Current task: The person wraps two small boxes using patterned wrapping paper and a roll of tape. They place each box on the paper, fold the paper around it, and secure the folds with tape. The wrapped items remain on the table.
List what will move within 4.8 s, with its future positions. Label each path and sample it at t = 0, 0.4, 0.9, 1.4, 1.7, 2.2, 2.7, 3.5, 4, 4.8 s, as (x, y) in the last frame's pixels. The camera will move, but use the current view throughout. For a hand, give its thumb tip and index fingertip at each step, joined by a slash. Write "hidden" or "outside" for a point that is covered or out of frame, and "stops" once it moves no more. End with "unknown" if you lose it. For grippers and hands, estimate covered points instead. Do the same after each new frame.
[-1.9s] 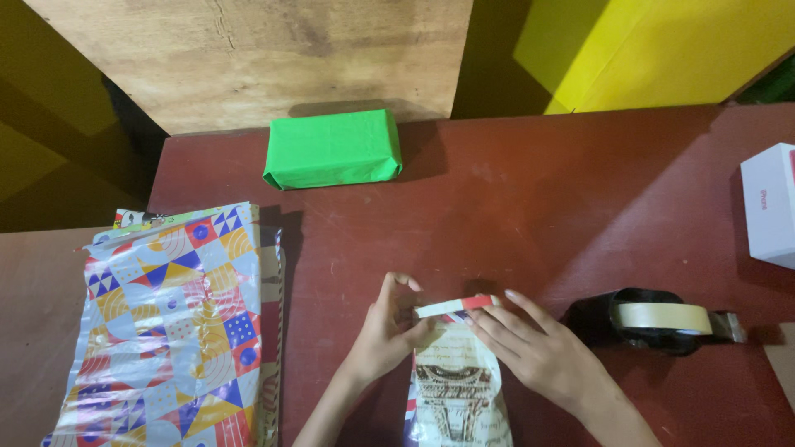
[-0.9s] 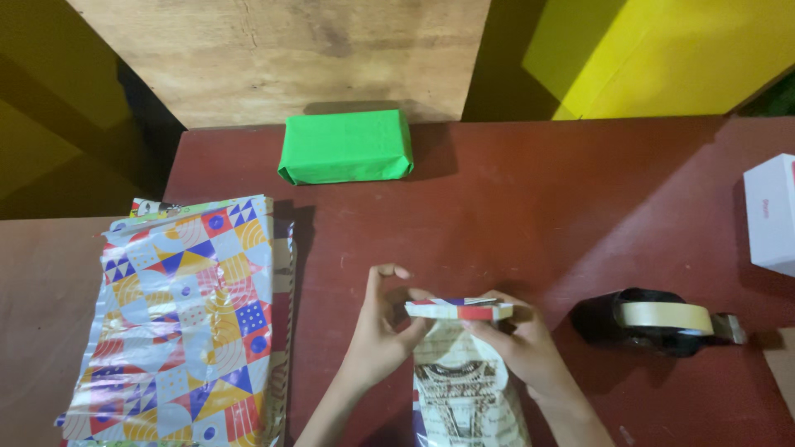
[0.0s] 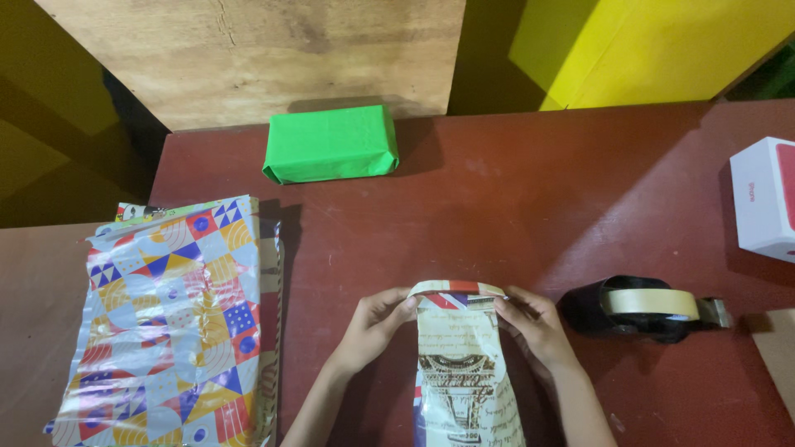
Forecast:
Eiffel Tower print gift bag: (462, 387) (460, 399) (457, 402) (458, 401) (458, 401) (455, 396) (459, 395) (434, 386) (430, 399) (391, 352)
left hand: (411, 302)/(427, 295) (404, 311)/(417, 312) (402, 303)/(421, 305) (410, 316)/(409, 287) (401, 311)/(408, 289) (404, 303)/(398, 278) (425, 314)/(403, 284) (387, 274)/(387, 265) (349, 279)/(346, 245) (364, 342)/(351, 313)
right hand: (501, 304)/(492, 294) (492, 313)/(477, 305) (497, 303)/(476, 311) (497, 319)/(487, 309) (498, 321)/(488, 311) (508, 312)/(488, 305) (476, 320)/(469, 322) (470, 365)/(453, 308) (459, 419)/(426, 323) (452, 324)/(429, 290)

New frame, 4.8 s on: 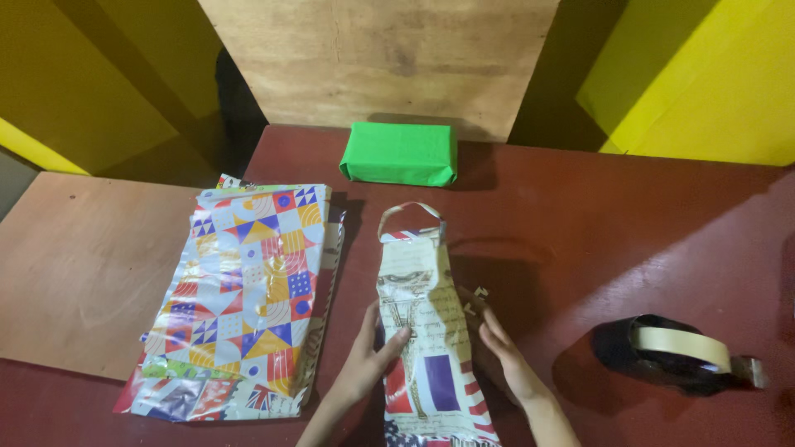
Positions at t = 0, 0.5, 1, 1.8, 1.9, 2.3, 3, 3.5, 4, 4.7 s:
Eiffel Tower print gift bag: (422, 341) (386, 323) (384, 325) (382, 326) (384, 328) (417, 332) (433, 261) (414, 210) (406, 184) (409, 158)
narrow folded paper strip: (473, 304) (456, 330) (428, 300) hidden hidden hidden (438, 363) stops
left hand: (400, 327)/(392, 301) (370, 317)/(344, 280) (370, 315)/(336, 285) (363, 314)/(339, 284) (359, 313)/(346, 285) (385, 304)/(390, 278) (354, 279)/(355, 240) (339, 225)/(326, 207) (349, 205)/(333, 180) (348, 197)/(315, 165)
right hand: (484, 325)/(467, 295) (469, 339)/(468, 307) (472, 357)/(441, 322) (458, 342)/(451, 322) (451, 342)/(446, 311) (452, 348)/(458, 292) (440, 296)/(460, 264) (428, 240)/(463, 239) (414, 213)/(433, 209) (421, 189)/(429, 193)

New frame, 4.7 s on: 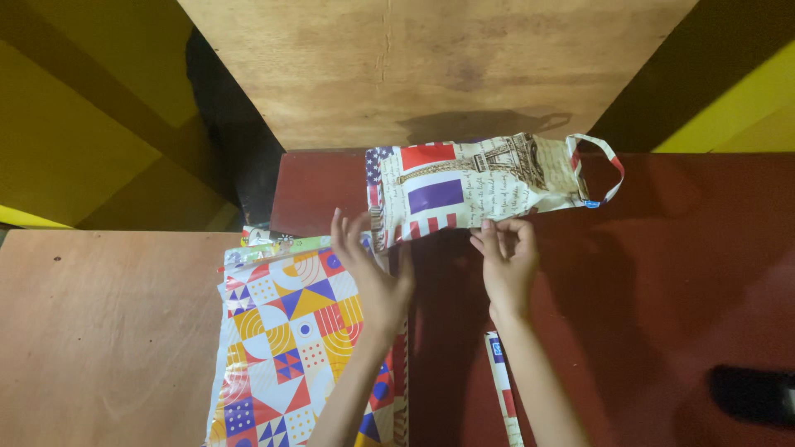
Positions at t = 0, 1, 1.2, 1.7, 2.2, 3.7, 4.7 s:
Eiffel Tower print gift bag: (470, 186) (461, 154) stops
narrow folded paper strip: (504, 392) (504, 392) (496, 379) (456, 353) (464, 282) stops
geometric patterned wrapping paper: (304, 348) (304, 348) (304, 348) (304, 348) (304, 366) (503, 385) (555, 394)
left hand: (404, 246)/(365, 216) (395, 323)/(385, 278) (398, 368)/(370, 320) (389, 375)/(371, 337) (272, 371)/(221, 356) outside/(544, 399) (470, 430)/(488, 416)
right hand: (488, 224)/(495, 227) (458, 362)/(464, 305) (489, 411)/(483, 356) (450, 381)/(456, 344) (440, 384)/(436, 354) outside/(712, 432) outside

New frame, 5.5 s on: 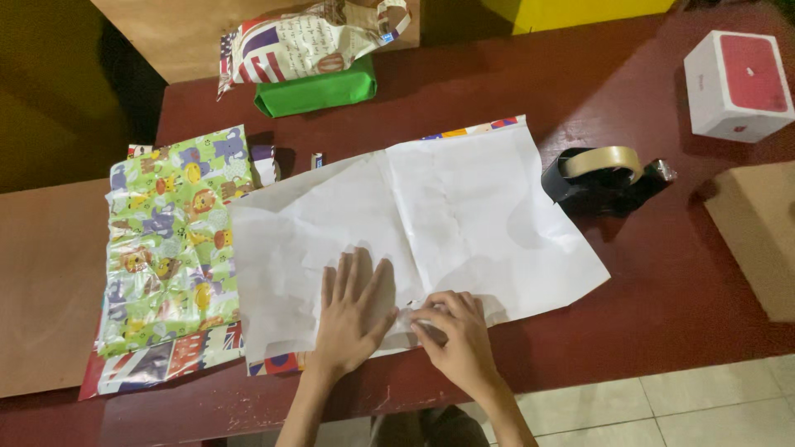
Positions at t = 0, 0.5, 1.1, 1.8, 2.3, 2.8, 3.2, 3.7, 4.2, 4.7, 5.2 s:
geometric patterned wrapping paper: (407, 242) (403, 240) (408, 235) (399, 229) (357, 232) stops
red and white iPhone box: (740, 83) (740, 83) (740, 83) (740, 83) (740, 83) (740, 83) (740, 83) (740, 83) (758, 99) (712, 92) (667, 103)
left hand: (399, 312)/(381, 258) (401, 308)/(380, 254) (409, 304)/(380, 249) (398, 291)/(394, 262) (584, 263)/(594, 236) (703, 249)/(721, 224) (703, 223)/(719, 203) (681, 144)/(696, 112) (645, 151)/(638, 122) (659, 123)/(635, 88) (601, 62)/(572, 70)
right hand: (413, 328)/(416, 319) (408, 325)/(413, 321) (430, 313)/(434, 304) (613, 293)/(627, 296) (652, 307)/(670, 281) (699, 302)/(715, 281) (696, 258)/(714, 238) (700, 175)/(770, 133) (692, 149)/(786, 128) (700, 145)/(772, 98) (703, 172)/(768, 86)

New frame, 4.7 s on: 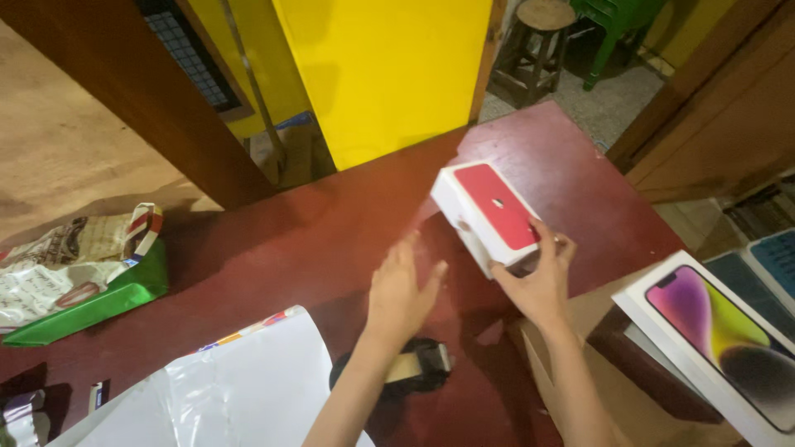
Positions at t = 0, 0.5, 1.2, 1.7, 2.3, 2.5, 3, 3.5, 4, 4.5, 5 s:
red and white iPhone box: (489, 216) (427, 270) (355, 428) outside outside outside outside outside outside outside outside
left hand: (442, 267)/(413, 234) (343, 249)/(340, 238) (229, 419)/(257, 399) outside outside outside outside outside outside outside outside
right hand: (494, 268)/(535, 218) (467, 342)/(483, 263) outside/(480, 401) outside outside outside/(265, 433) outside/(278, 427) outside/(288, 429) outside outside/(251, 401) outside/(242, 405)

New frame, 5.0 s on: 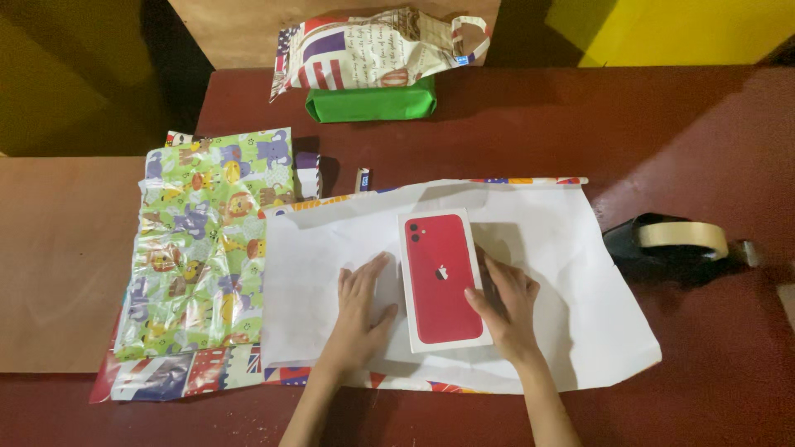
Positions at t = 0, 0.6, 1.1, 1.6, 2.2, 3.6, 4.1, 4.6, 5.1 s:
geometric patterned wrapping paper: (391, 288) (391, 288) (446, 306) (447, 314) (442, 296) (450, 316) (448, 319) (452, 305) (439, 270)
red and white iPhone box: (442, 279) (447, 282) (451, 247) (424, 271) (428, 255) (439, 282) (439, 282) (439, 282) hidden
left hand: (392, 311)/(385, 259) (383, 276)/(383, 251) (388, 243)/(379, 200) (388, 198)/(388, 193) (393, 215)/(397, 210) (413, 309)/(407, 246) (405, 305)/(418, 253) (415, 281)/(412, 259) (398, 276)/(393, 258)
right hand: (467, 293)/(480, 250) (465, 287)/(481, 224) (456, 244)/(496, 190) (439, 283)/(491, 261) (433, 265)/(464, 222) (549, 255)/(537, 229) (568, 287)/(563, 251) (467, 332)/(470, 327) (456, 268)/(469, 256)

